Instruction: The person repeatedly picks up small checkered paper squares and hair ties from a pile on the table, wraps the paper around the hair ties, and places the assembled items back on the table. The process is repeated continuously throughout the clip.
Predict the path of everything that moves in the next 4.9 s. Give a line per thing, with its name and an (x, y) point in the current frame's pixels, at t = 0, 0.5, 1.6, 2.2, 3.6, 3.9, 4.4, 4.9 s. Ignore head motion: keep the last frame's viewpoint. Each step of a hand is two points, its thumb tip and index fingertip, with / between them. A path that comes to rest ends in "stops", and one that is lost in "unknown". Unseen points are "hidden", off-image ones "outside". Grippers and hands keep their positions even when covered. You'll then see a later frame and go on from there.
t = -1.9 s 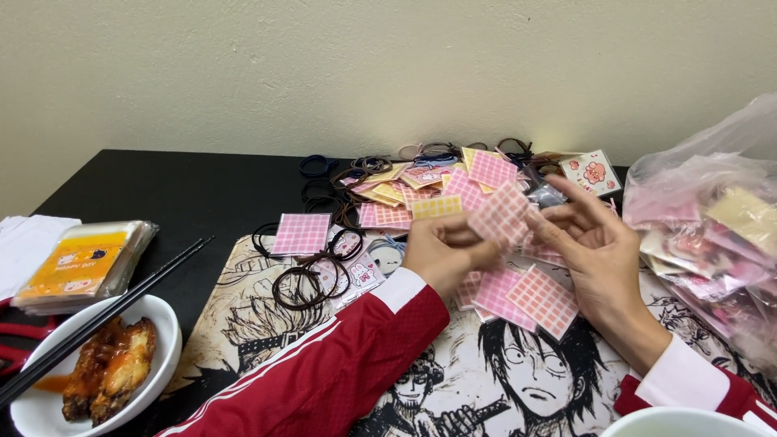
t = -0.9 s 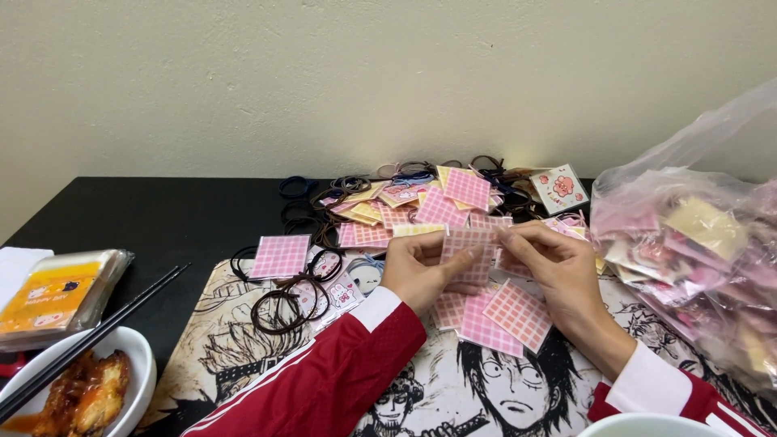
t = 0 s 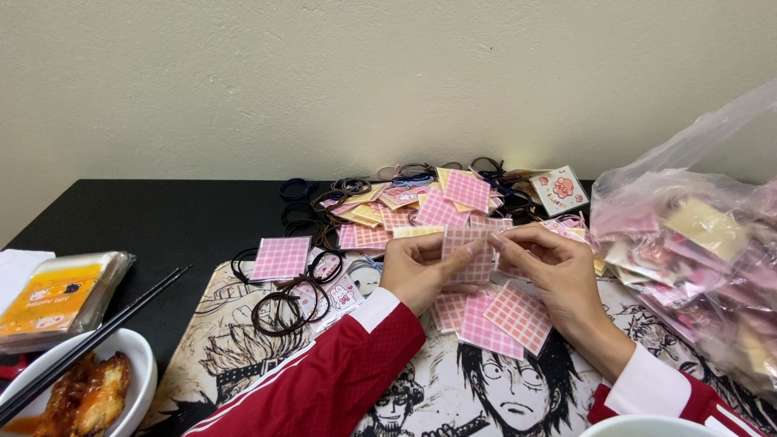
orange-pink checkered packet: (467, 255) (466, 256) (483, 251) (483, 253) hidden hidden hidden hidden
orange-pink checkered packet: (520, 317) (520, 317) (520, 317) (520, 317) (520, 317) (520, 317) (509, 300) (510, 295)
clear plastic bag of packets: (692, 251) (692, 251) (692, 251) (692, 251) (659, 234) (660, 237) (691, 249) (661, 252)
left hand: (482, 251)/(476, 238) (485, 248)/(476, 233) (473, 239)/(479, 236) (465, 235)/(473, 240) (486, 294)/(490, 289) (478, 297)/(495, 281) (511, 322)/(495, 288) (482, 291)/(493, 268)
right hand: (495, 242)/(494, 238) (486, 252)/(487, 240) (512, 239)/(507, 233) (494, 240)/(492, 248) (652, 199)/(646, 177) (652, 205)/(650, 191) (651, 212)/(645, 206) (608, 200)/(596, 195)

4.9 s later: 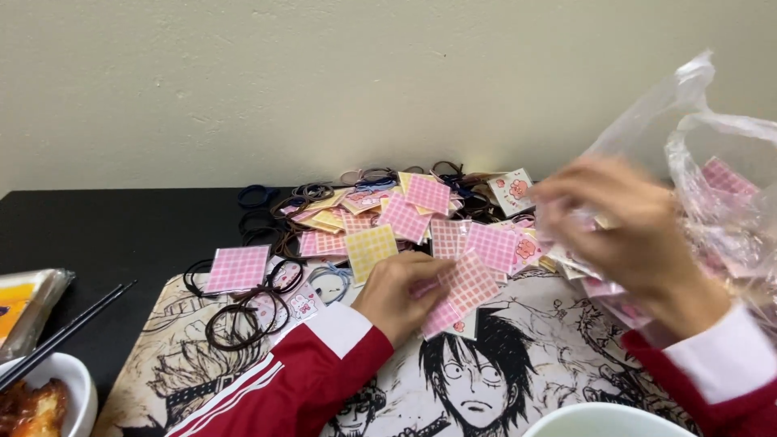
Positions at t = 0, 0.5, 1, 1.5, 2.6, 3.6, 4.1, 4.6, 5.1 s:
orange-pink checkered packet: (464, 289) (424, 262) (409, 261) (417, 259) (352, 290) (332, 291) (325, 285) (346, 220) (358, 228)
light blue hair tie: hidden hidden hidden hidden (360, 338) (360, 338) (360, 338) (360, 341) (382, 326)
left hand: (446, 289)/(456, 266) (447, 257)/(438, 227) (444, 258)/(447, 247) (445, 267)/(446, 250) (369, 272)/(388, 265) (337, 289)/(351, 272) (346, 278)/(367, 252) (388, 215)/(416, 182) (412, 217)/(413, 213)
right hand: (555, 197)/(544, 192) (456, 252)/(464, 219) (445, 275)/(445, 246) (455, 278)/(452, 248) (441, 258)/(433, 244) (429, 274)/(418, 262) (428, 280)/(417, 266) (398, 346)/(363, 320) (408, 346)/(400, 320)

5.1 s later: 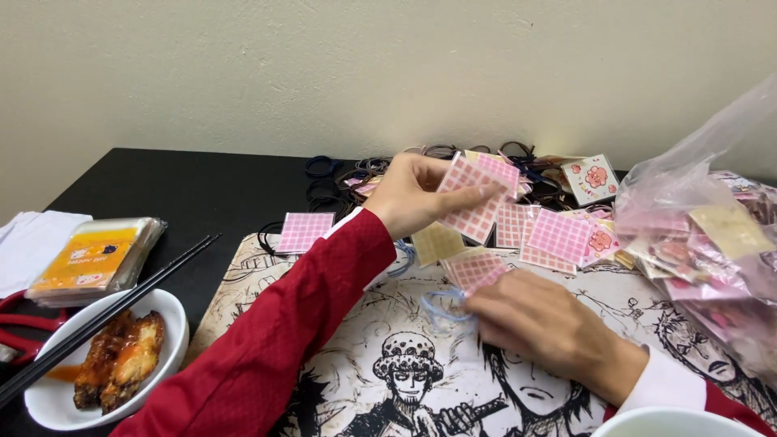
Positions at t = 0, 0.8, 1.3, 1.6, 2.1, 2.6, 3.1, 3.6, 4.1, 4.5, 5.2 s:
orange-pink checkered packet: (471, 198) (482, 241) (482, 257) (484, 259) (454, 259) (479, 262) (478, 259) (481, 270) (483, 276) (484, 275) (489, 265)
light blue hair tie: (447, 306) (525, 271) (531, 288) (546, 275) (544, 274) (589, 316) (499, 275) (518, 241) (516, 252) (518, 251) (511, 245)
left hand: (488, 198)/(487, 194) (501, 227)/(475, 246) (500, 263)/(501, 255) (494, 268)/(498, 256) (482, 230)/(482, 231) (500, 256)/(497, 237) (498, 258)/(500, 241) (505, 263)/(503, 242) (507, 272)/(498, 242) (516, 280)/(507, 243) (506, 258)/(511, 232)
right hand: (472, 328)/(467, 302) (505, 262)/(504, 229) (504, 256)/(498, 235) (525, 233)/(515, 235) (518, 260)/(511, 249) (583, 316)/(570, 315) (498, 285)/(487, 261) (507, 252)/(508, 238) (500, 254)/(504, 239) (505, 252)/(511, 240) (499, 255)/(505, 241)

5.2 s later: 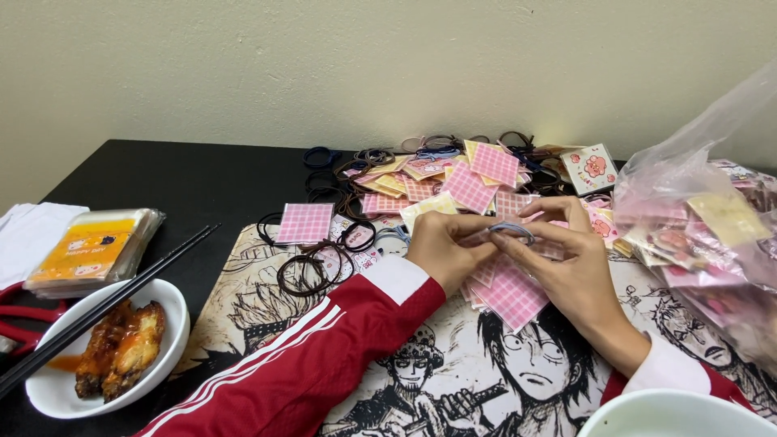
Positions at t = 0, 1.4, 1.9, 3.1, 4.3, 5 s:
orange-pink checkered packet: (488, 252) (488, 227) (500, 227) (508, 228) (498, 227) (501, 227)
light blue hair tie: (510, 232) (527, 217) (535, 222) hidden hidden hidden
left hand: (505, 246)/(510, 220) (503, 227)/(492, 209) (499, 225)/(489, 208) (497, 228)/(488, 211) (504, 223)/(498, 211) (503, 234)/(503, 219)
right hand: (498, 242)/(504, 228) (508, 227)/(501, 216) (512, 227)/(503, 216) (503, 247)/(495, 231) (546, 200)/(530, 221) (540, 223)/(534, 211)

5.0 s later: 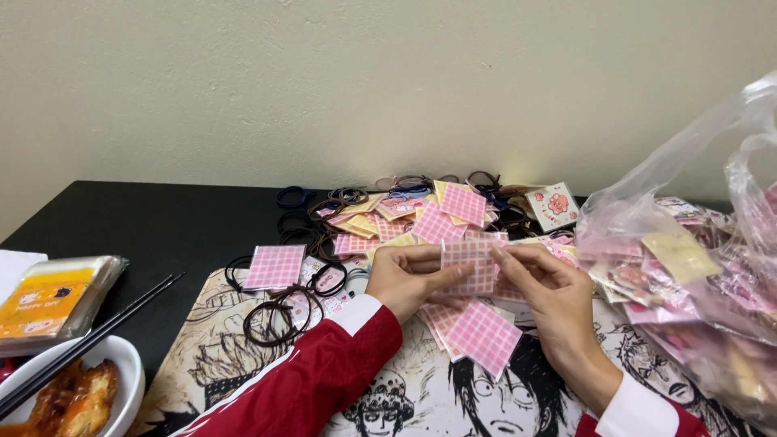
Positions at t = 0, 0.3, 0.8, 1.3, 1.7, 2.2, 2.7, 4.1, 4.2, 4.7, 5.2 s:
orange-pink checkered packet: (469, 267) (469, 267) (469, 266) (470, 271) (476, 277) (620, 267) (667, 185) stops
pink checkered packet: (483, 337) (483, 337) (483, 337) (483, 337) (483, 337) (483, 337) (489, 331) (473, 261) (474, 259) (474, 267) (477, 258)
left hand: (469, 275)/(469, 260) (470, 279)/(469, 261) (469, 276)/(467, 261) (469, 261)/(469, 264) (468, 265)/(472, 260) (479, 275)/(483, 275) (501, 344)/(499, 296) (465, 269)/(460, 253) (464, 267)/(456, 246) (476, 277)/(471, 262) (476, 274)/(480, 250)
right hand: (504, 264)/(499, 252) (502, 264)/(499, 251) (501, 263)/(501, 250) (503, 268)/(495, 255) (507, 267)/(501, 265) (649, 238)/(637, 241) (747, 175)/(763, 140) (512, 264)/(516, 248) (501, 277)/(501, 258) (501, 271)/(503, 253) (492, 281)/(492, 246)

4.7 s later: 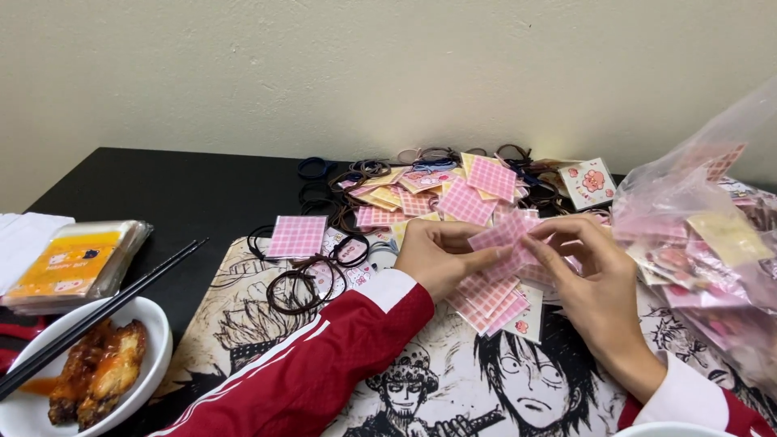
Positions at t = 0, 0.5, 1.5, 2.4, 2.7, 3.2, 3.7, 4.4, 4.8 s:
pink checkered packet: (504, 244) (508, 235) (529, 245) (474, 241) (483, 242) (470, 243) (470, 242) (466, 238) (468, 236)
left hand: (505, 254)/(500, 239) (505, 252)/(512, 227) (513, 268)/(521, 246) (495, 241)/(497, 228) (505, 248)/(513, 234) (501, 250)/(502, 237) (497, 246)/(497, 233) (490, 240)/(490, 231) (491, 243)/(490, 231)
right hand: (531, 249)/(534, 231) (522, 259)/(523, 224) (548, 244)/(552, 221) (567, 242)/(573, 218) (561, 249)/(557, 222) (556, 249)/(552, 233) (563, 244)/(559, 226) (564, 238)/(563, 223) (546, 256)/(545, 242)

